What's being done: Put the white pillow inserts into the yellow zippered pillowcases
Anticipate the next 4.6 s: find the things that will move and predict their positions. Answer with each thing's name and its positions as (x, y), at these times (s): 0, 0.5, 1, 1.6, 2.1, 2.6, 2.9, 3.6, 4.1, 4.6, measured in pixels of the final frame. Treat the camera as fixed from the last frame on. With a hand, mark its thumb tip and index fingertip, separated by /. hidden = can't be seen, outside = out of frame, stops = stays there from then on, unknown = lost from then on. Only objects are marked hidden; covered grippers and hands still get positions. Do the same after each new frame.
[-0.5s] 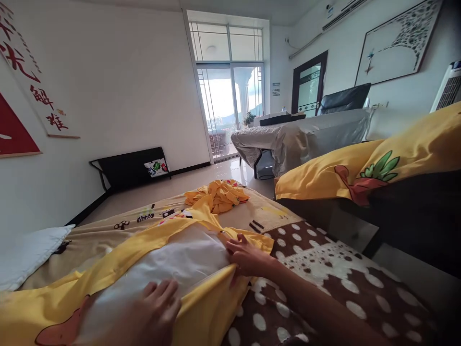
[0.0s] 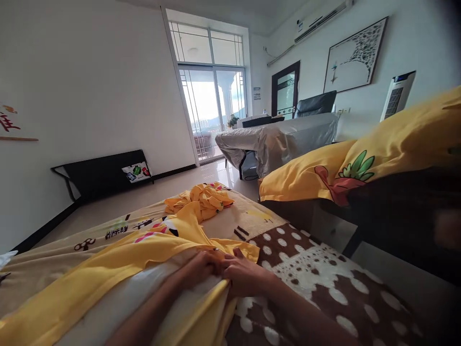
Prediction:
yellow zippered pillowcase: (137, 261) (139, 269) (134, 273) (136, 275) (141, 270) (140, 268) (137, 274) (137, 276) (137, 281) (138, 283)
white pillow insert: (137, 296) (146, 304) (144, 313) (151, 318) (152, 310) (148, 305) (147, 312) (148, 314) (152, 317) (149, 321)
left hand: (218, 269)/(223, 279) (225, 277)/(231, 272) (228, 281)/(232, 262) (228, 285)/(232, 279) (220, 278)/(227, 262) (219, 270)/(221, 276) (221, 266)/(227, 264) (217, 265)/(226, 260) (226, 272)/(226, 272) (225, 266)/(228, 270)
right hand: (224, 296)/(225, 289) (221, 261)/(225, 272) unknown

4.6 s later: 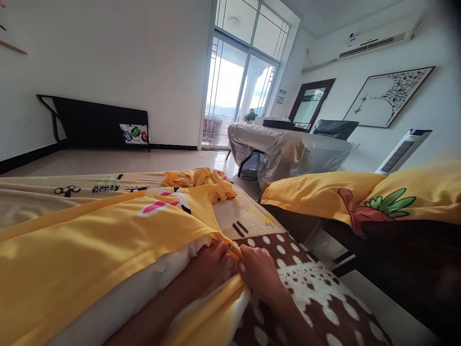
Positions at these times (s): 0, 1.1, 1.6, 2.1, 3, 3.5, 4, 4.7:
left hand: (227, 256)/(228, 261) (230, 260)/(230, 264) (231, 271)/(232, 281) (225, 267)/(232, 264) (226, 259)/(230, 250) (224, 260)/(227, 253) (226, 260)/(230, 252) (226, 250)/(230, 249)
right hand: (245, 260)/(241, 259) (239, 257)/(237, 258) (236, 250)/(234, 244) (237, 248)/(234, 244) (227, 247)/(225, 242) (235, 247)/(234, 251) unknown

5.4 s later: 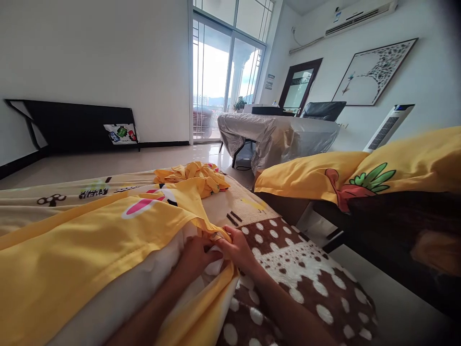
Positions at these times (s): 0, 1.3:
right hand: (217, 239)/(218, 240) (211, 247)/(214, 252)

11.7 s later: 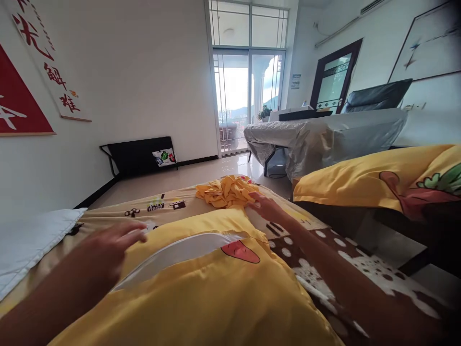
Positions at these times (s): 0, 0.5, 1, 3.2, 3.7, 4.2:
yellow zippered pillowcase: (198, 284) (190, 253) (194, 251) (185, 284) (201, 296) (207, 241)
white pillow insert: (180, 254) (159, 277) (163, 275) (159, 265) (172, 267) (186, 270)
right hand: (247, 207)/(246, 200) (232, 221)/(229, 217) (222, 208)/(221, 207) (259, 265)/(249, 248) (279, 253)/(272, 252) (215, 241)/(207, 238)

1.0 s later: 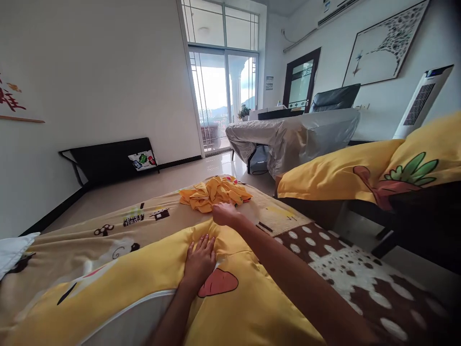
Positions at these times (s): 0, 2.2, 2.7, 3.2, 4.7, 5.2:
yellow zippered pillowcase: (180, 274) (169, 326) (190, 335) (194, 263) (198, 320) (203, 325)
white pillow insert: (140, 317) (130, 316) (148, 317) (167, 317) hidden (159, 341)
right hand: (209, 218)/(208, 217) (254, 282)/(241, 263) (272, 263)/(266, 262) (203, 258)/(194, 256) (232, 238)/(220, 233) (227, 238)/(216, 231)

